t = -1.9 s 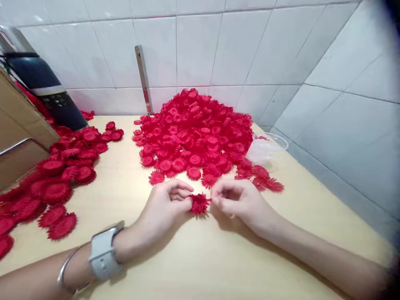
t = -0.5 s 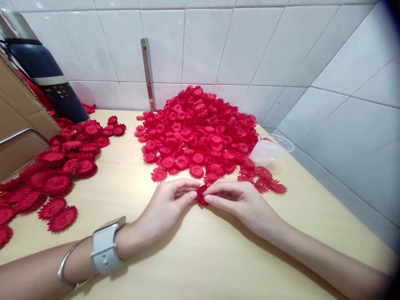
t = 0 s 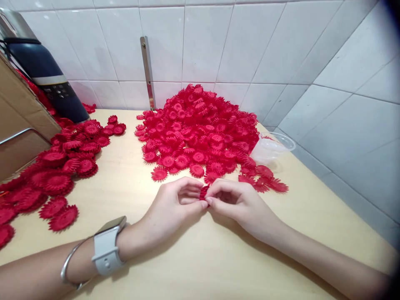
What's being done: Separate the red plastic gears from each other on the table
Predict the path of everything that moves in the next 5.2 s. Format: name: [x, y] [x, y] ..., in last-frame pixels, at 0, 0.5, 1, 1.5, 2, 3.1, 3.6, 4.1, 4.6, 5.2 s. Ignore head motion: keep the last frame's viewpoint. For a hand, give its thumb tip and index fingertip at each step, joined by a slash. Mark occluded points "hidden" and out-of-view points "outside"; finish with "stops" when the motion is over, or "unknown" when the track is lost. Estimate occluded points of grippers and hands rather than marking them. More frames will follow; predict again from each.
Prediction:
stack of red plastic gears: [204, 193] [180, 192] [204, 195] [198, 191] [199, 198] [204, 195] [200, 197] [205, 199] [205, 199] [208, 201]
red plastic gear: hidden [238, 158] [265, 171] stops
left hand: [212, 205]/[212, 192] [195, 200]/[200, 190] [222, 212]/[214, 183] [206, 193]/[208, 185] [206, 204]/[211, 191] [209, 192]/[208, 204] [208, 195]/[208, 200] [209, 200]/[213, 203] [209, 199]/[212, 202] [211, 200]/[212, 206]
right hand: [208, 201]/[209, 206] [236, 168]/[245, 175] [210, 195]/[215, 201] [213, 188]/[216, 195] [209, 201]/[215, 200] [221, 197]/[217, 202] [217, 191]/[219, 178] [209, 201]/[216, 190] [208, 197]/[205, 197] [213, 195]/[228, 221]

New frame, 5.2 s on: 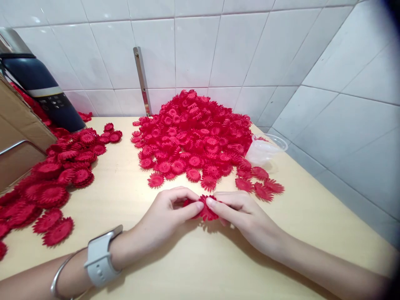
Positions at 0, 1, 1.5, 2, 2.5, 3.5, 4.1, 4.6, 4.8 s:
stack of red plastic gears: [204, 208] [202, 211] [194, 198] [195, 202] [199, 205] [201, 210] stops
red plastic gear: hidden hidden [240, 166] [220, 181] [234, 180] stops
left hand: [206, 207]/[208, 212] [213, 221]/[215, 214] [200, 203]/[200, 207] [207, 217]/[209, 196] [202, 217]/[208, 182] [199, 218]/[212, 187] [205, 223]/[214, 191] [210, 222]/[216, 198] [208, 222]/[217, 200]
right hand: [208, 201]/[223, 227] [206, 207]/[220, 235] [240, 168]/[234, 188] [220, 182]/[227, 190] [205, 212]/[204, 220] [202, 208]/[201, 220] [203, 212]/[203, 220] [203, 210]/[206, 222] [205, 212]/[208, 221]

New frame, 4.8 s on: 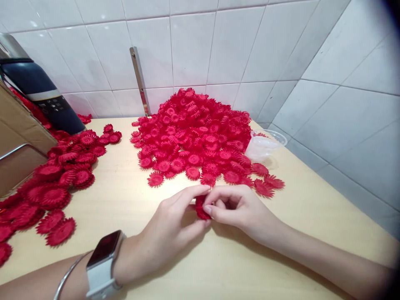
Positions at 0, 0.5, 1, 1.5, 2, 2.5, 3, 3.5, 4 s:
stack of red plastic gears: [202, 208] [197, 201] [198, 201] [203, 207] [197, 203] [189, 195] [198, 196] [202, 198] [202, 199]
red plastic gear: hidden hidden hidden hidden [213, 210] [227, 210] hidden hidden hidden
left hand: [207, 219]/[216, 196] [203, 208]/[208, 190] [204, 209]/[202, 186] [205, 215]/[215, 204] [198, 208]/[208, 201] [196, 203]/[200, 192] [207, 205]/[207, 189] [208, 207]/[210, 188] [209, 209]/[213, 189]
right hand: [204, 209]/[207, 218] [217, 208]/[220, 208] [202, 204]/[214, 211] [210, 206]/[218, 213] [214, 211]/[210, 219] [223, 210]/[216, 221] [209, 197]/[207, 200] [204, 199]/[204, 202] [205, 196]/[203, 203]

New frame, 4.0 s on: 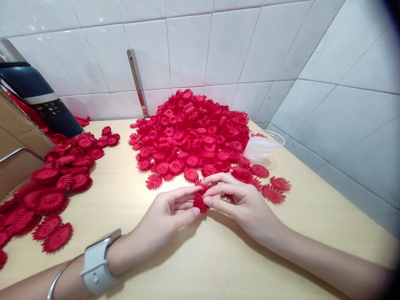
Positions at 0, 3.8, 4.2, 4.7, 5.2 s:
stack of red plastic gears: [201, 202] [190, 210] [198, 221] [192, 217] [198, 204]
left hand: [208, 212]/[211, 192] [199, 218]/[203, 215] [198, 224]/[202, 220] [194, 218]/[193, 219] [203, 212]/[209, 200]

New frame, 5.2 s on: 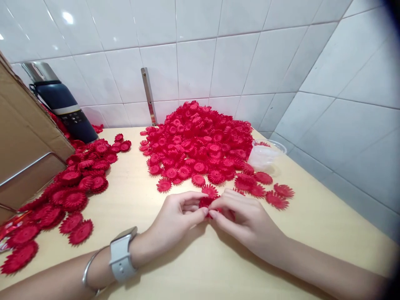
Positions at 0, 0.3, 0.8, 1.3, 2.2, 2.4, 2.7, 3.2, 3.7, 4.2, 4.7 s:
stack of red plastic gears: [207, 206] [212, 205] [213, 205] [214, 217] [200, 201] [198, 200] [192, 197] [207, 200] [209, 203] [209, 205] [205, 207]
red plastic gear: hidden hidden hidden hidden [217, 202] [218, 202] [225, 197] hidden hidden hidden hidden
left hand: [212, 213]/[217, 202] [213, 213]/[216, 198] [216, 215]/[217, 198] [215, 216]/[217, 201] [195, 202]/[199, 192] [195, 200]/[200, 191] [191, 197]/[193, 188] [203, 199]/[201, 185] [208, 204]/[208, 190] [212, 213]/[213, 199] [203, 214]/[210, 203]
right hand: [213, 213]/[211, 219] [212, 202]/[214, 213] [213, 204]/[212, 209] [216, 218]/[220, 222] [226, 205]/[231, 208] [225, 205]/[232, 208] [229, 195]/[235, 203] [216, 209]/[210, 212] [211, 206]/[210, 213] [214, 207]/[217, 216] [225, 189]/[228, 199]

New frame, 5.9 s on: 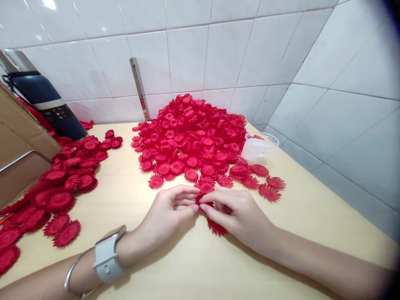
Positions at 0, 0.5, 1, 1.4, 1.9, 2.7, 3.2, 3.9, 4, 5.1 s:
stack of red plastic gears: [201, 200] [199, 205] [197, 205] [199, 199] [199, 198] [202, 200] [199, 205] [195, 199] [197, 200] [184, 181]
red plastic gear: [217, 224] [217, 224] [217, 224] [217, 224] [217, 224] [217, 224] [217, 224] [217, 224] [217, 224] [208, 196]
left hand: [202, 209]/[204, 195] [197, 211]/[201, 199] [193, 208]/[198, 196] [194, 206]/[197, 193] [197, 207]/[199, 191] [204, 210]/[204, 195] [193, 208]/[197, 199] [190, 204]/[192, 194] [190, 204]/[193, 195] [183, 184]/[179, 183]
right hand: [203, 206]/[202, 213] [211, 203]/[213, 209] [223, 175]/[224, 183] [216, 192]/[213, 193] [207, 201]/[202, 207] [206, 202]/[202, 206] [213, 196]/[215, 199] [210, 207]/[217, 203] [205, 214]/[218, 213] [206, 201]/[194, 186]

